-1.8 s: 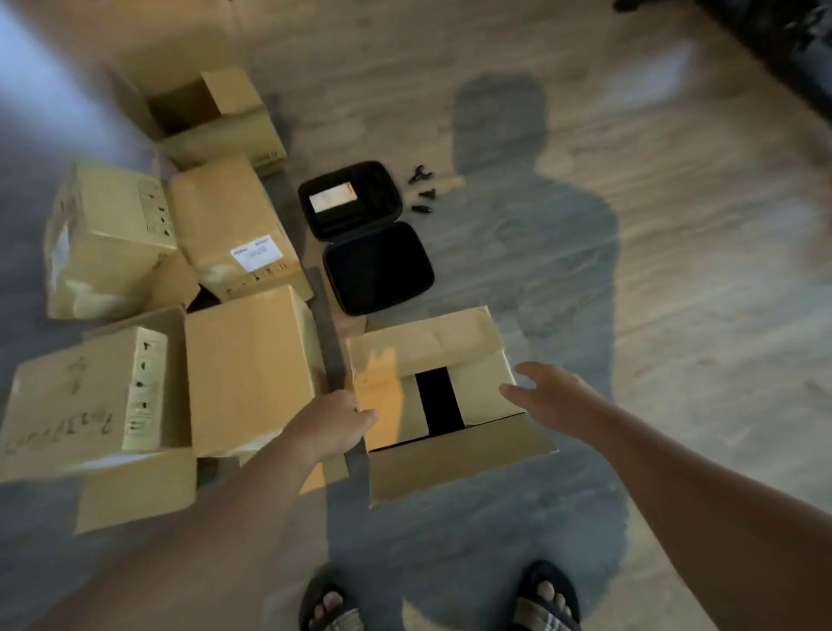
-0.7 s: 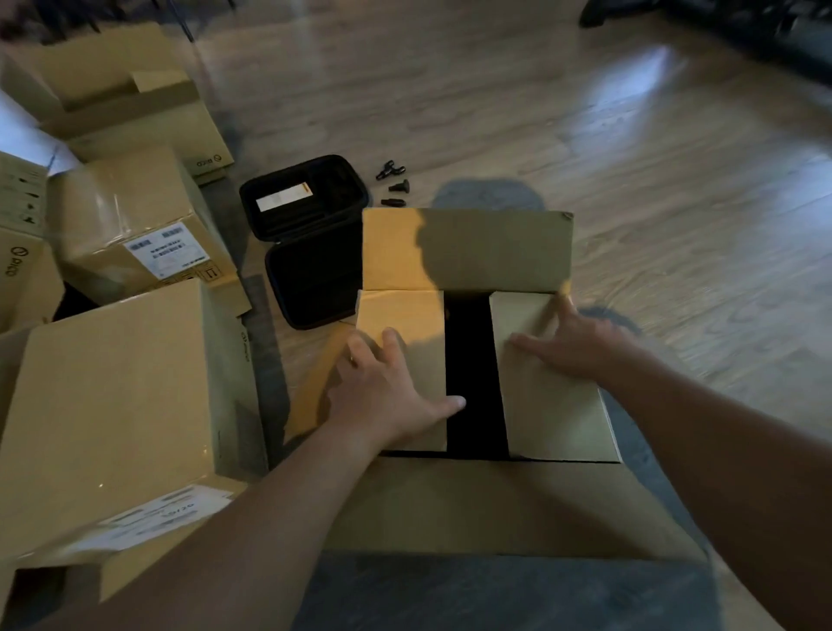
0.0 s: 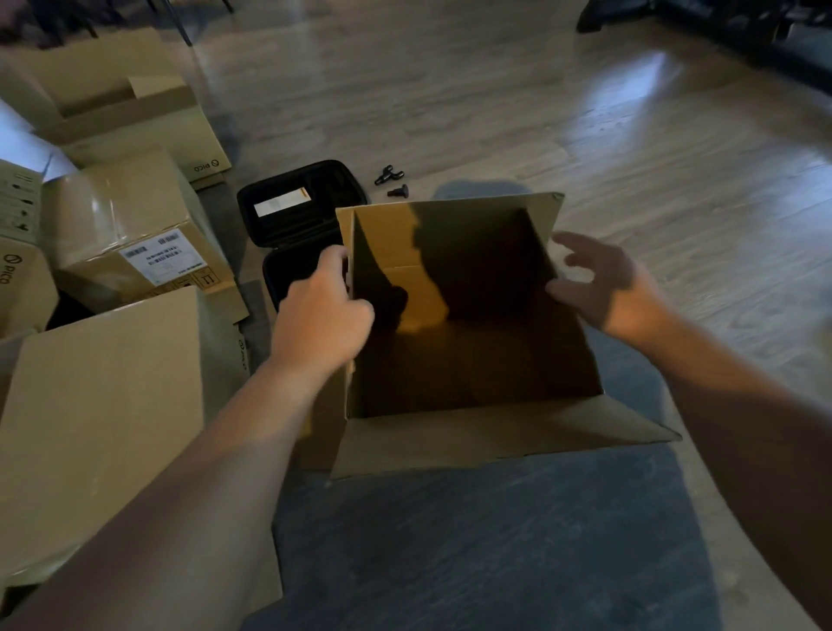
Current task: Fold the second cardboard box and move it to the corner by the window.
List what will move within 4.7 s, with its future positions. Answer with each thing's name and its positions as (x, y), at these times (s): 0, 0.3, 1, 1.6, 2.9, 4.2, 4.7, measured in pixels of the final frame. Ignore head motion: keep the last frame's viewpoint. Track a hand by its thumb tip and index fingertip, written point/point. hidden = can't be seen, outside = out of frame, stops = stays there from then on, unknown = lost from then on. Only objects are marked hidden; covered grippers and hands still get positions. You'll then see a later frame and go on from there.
PICO cardboard box with battery label: (468, 338) (471, 335) (501, 380) (536, 430) (606, 370) stops
flat cardboard sheet: (320, 436) (320, 436) (320, 436) (320, 436) (383, 409) (320, 327) (498, 273)
left hand: (357, 298)/(349, 244) (333, 329)/(334, 276) (384, 401)/(391, 359) (404, 401)/(428, 336) (351, 409)/(342, 403) (245, 352)/(238, 343) (421, 313)/(391, 288)
right hand: (547, 285)/(557, 236) (608, 273)/(610, 242) (572, 350)/(572, 314) (634, 361)/(630, 297) (432, 422)/(450, 393) (405, 358)/(412, 359) (578, 300)/(585, 287)

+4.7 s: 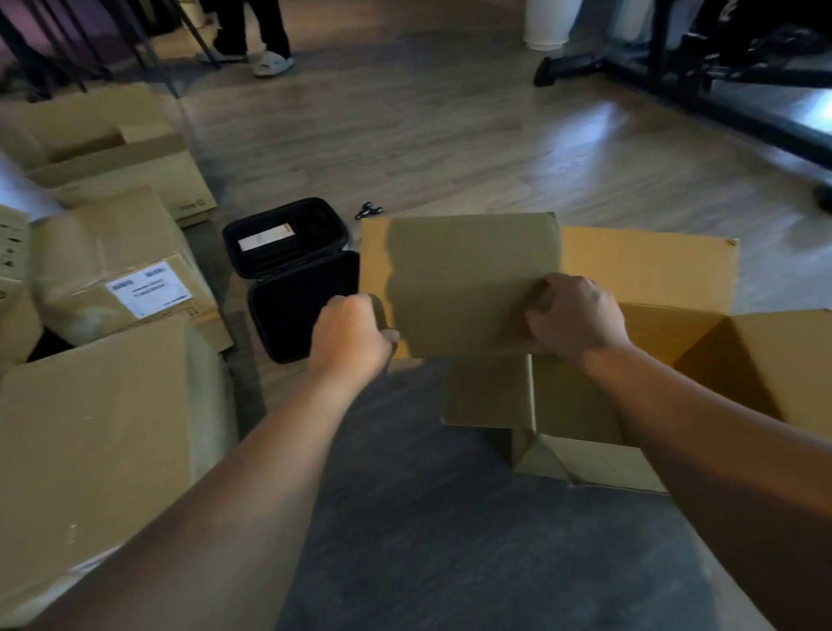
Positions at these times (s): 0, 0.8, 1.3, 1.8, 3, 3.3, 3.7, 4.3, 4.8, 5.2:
PICO cardboard box with battery label: (650, 358) (650, 358) (512, 361) (484, 357) (479, 350) (478, 350) (482, 343) (527, 366) (534, 379) (531, 382)
flat cardboard sheet: (462, 286) (615, 367) (470, 379) (470, 379) hidden hidden hidden hidden hidden hidden
left hand: (396, 329)/(368, 308) (506, 404)/(502, 407) (384, 392)/(384, 369) (373, 373)/(345, 413) (328, 390)/(387, 370) (352, 392)/(392, 372) (406, 367)/(390, 334) (430, 405)/(427, 345) (447, 387)/(434, 343) (456, 374)/(433, 323)
right hand: (537, 312)/(543, 301) (695, 394)/(697, 376) (586, 379)/(585, 353) (614, 380)/(634, 374) (586, 420)/(570, 377) (568, 358)/(573, 351) (566, 360)/(566, 343) (581, 331)/(588, 322) (591, 343)/(604, 312) (587, 362)/(590, 340)

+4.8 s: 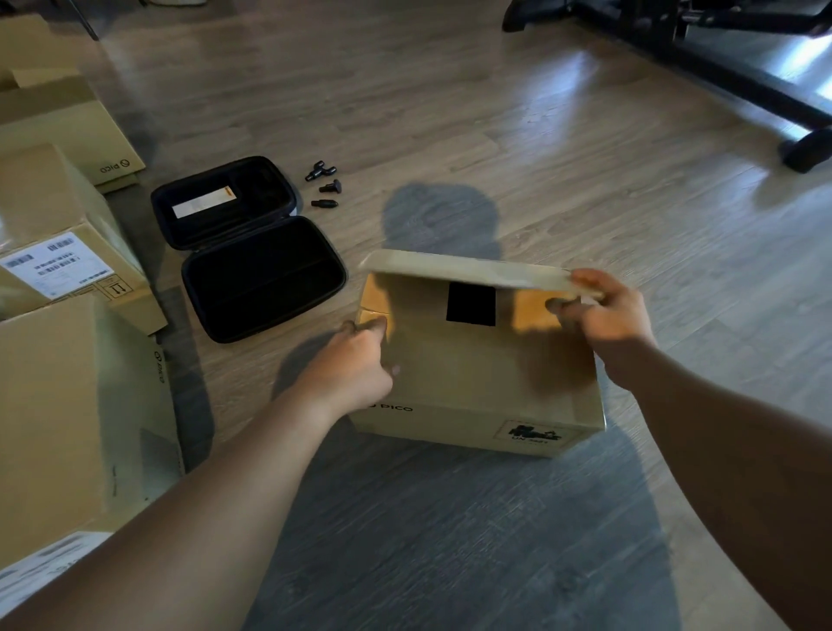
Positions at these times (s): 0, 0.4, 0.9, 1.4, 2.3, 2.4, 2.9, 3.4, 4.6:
PICO cardboard box with battery label: (478, 358) (472, 358) (436, 340) (99, 207) hidden hidden hidden hidden hidden
left hand: (399, 363)/(386, 316) (408, 350)/(383, 294) (365, 325)/(332, 276) outside unknown
right hand: (553, 311)/(567, 277) (548, 332)/(553, 308) (494, 304)/(506, 287) (186, 131)/(220, 94) unknown

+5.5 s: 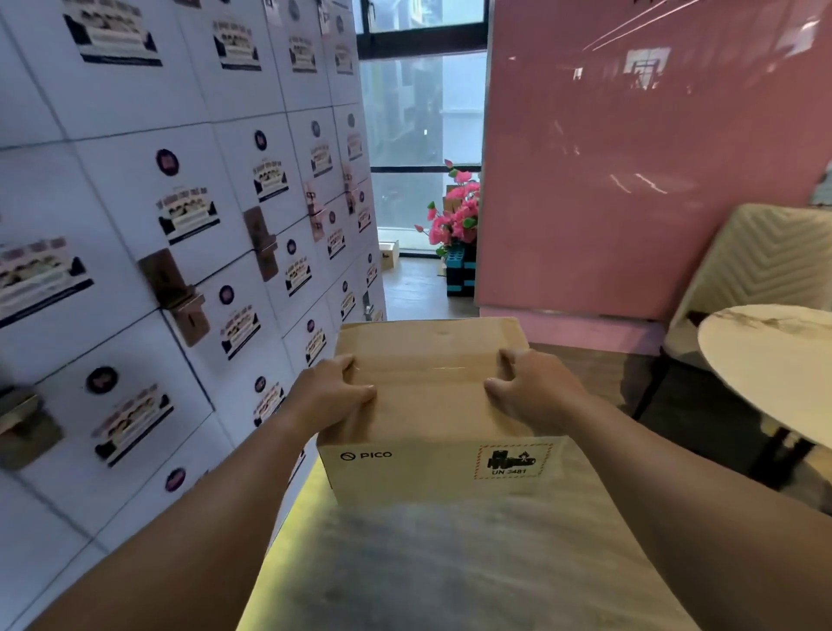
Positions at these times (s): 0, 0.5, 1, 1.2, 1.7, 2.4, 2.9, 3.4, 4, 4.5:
PICO cardboard box with battery label: (438, 407) (408, 250) (421, 204) (423, 189) (416, 169) (408, 157) (393, 167) (401, 194) (415, 236) (414, 246)
left hand: (378, 378)/(359, 346) (382, 255)/(372, 244) (401, 207)/(392, 201) (405, 193)/(395, 188) (402, 175)/(396, 173) (391, 163)/(388, 161) (378, 172)/(379, 170) (388, 196)/(389, 194) (400, 235)/(403, 233) (399, 245)/(400, 245)
right hand: (479, 372)/(492, 359) (436, 251)/(446, 247) (439, 204)/(446, 204) (440, 190)/(445, 189) (432, 173)/(434, 173) (418, 158)/(421, 159) (406, 171)/(408, 171) (412, 197)/(417, 195) (425, 236)/(430, 234) (423, 247)/(428, 243)

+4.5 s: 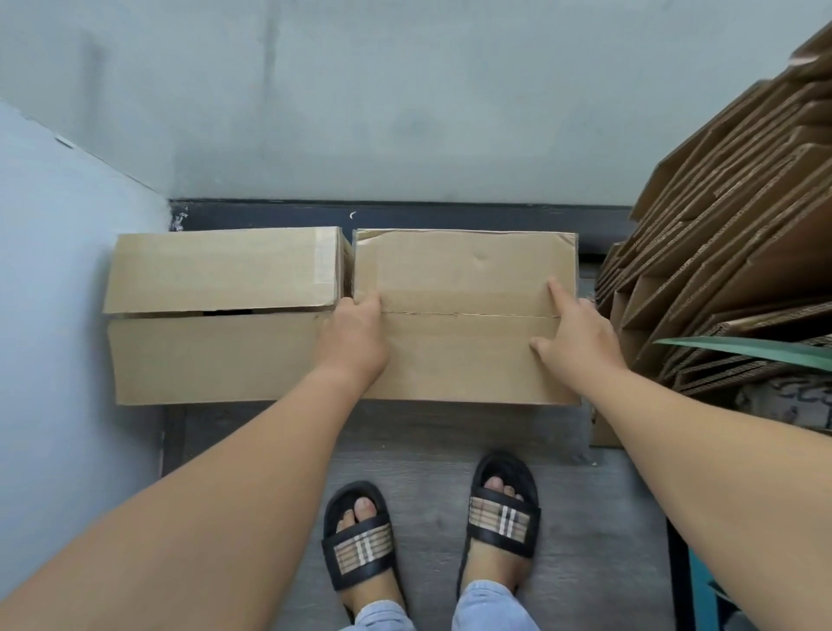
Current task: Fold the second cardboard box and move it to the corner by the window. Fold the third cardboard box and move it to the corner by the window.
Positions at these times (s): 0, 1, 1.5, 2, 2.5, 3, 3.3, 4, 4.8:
PICO cardboard box with battery label: (465, 316) (628, 466) (628, 466) hidden hidden hidden hidden hidden hidden

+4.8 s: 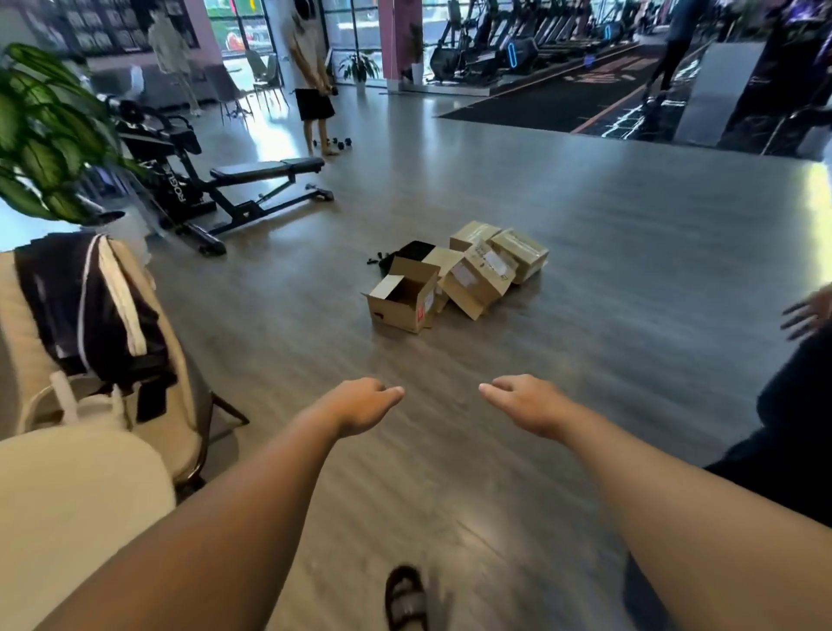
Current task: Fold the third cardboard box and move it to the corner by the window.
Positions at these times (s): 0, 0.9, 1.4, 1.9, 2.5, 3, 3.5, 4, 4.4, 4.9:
cardboard box with handwritten 8/20: (520, 255) (520, 255) (520, 255) (520, 255) (520, 255) (520, 255) (520, 255) (518, 252) (530, 243) (548, 229)
left hand: (405, 386)/(388, 395) (522, 200)/(511, 211) (564, 165)/(554, 176) (578, 149)/(567, 163) (557, 147)/(550, 159) (537, 175)/(531, 187) (525, 224)/(522, 233) (514, 250)/(509, 253) (525, 243)/(519, 243) (533, 211)/(528, 224)
right hand: (479, 386)/(488, 394) (565, 198)/(569, 219) (598, 162)/(600, 182) (606, 145)/(608, 161) (577, 141)/(575, 148) (550, 166)/(547, 174) (535, 217)/(531, 221) (524, 242)/(520, 241) (536, 234)/(530, 229) (547, 203)/(545, 215)

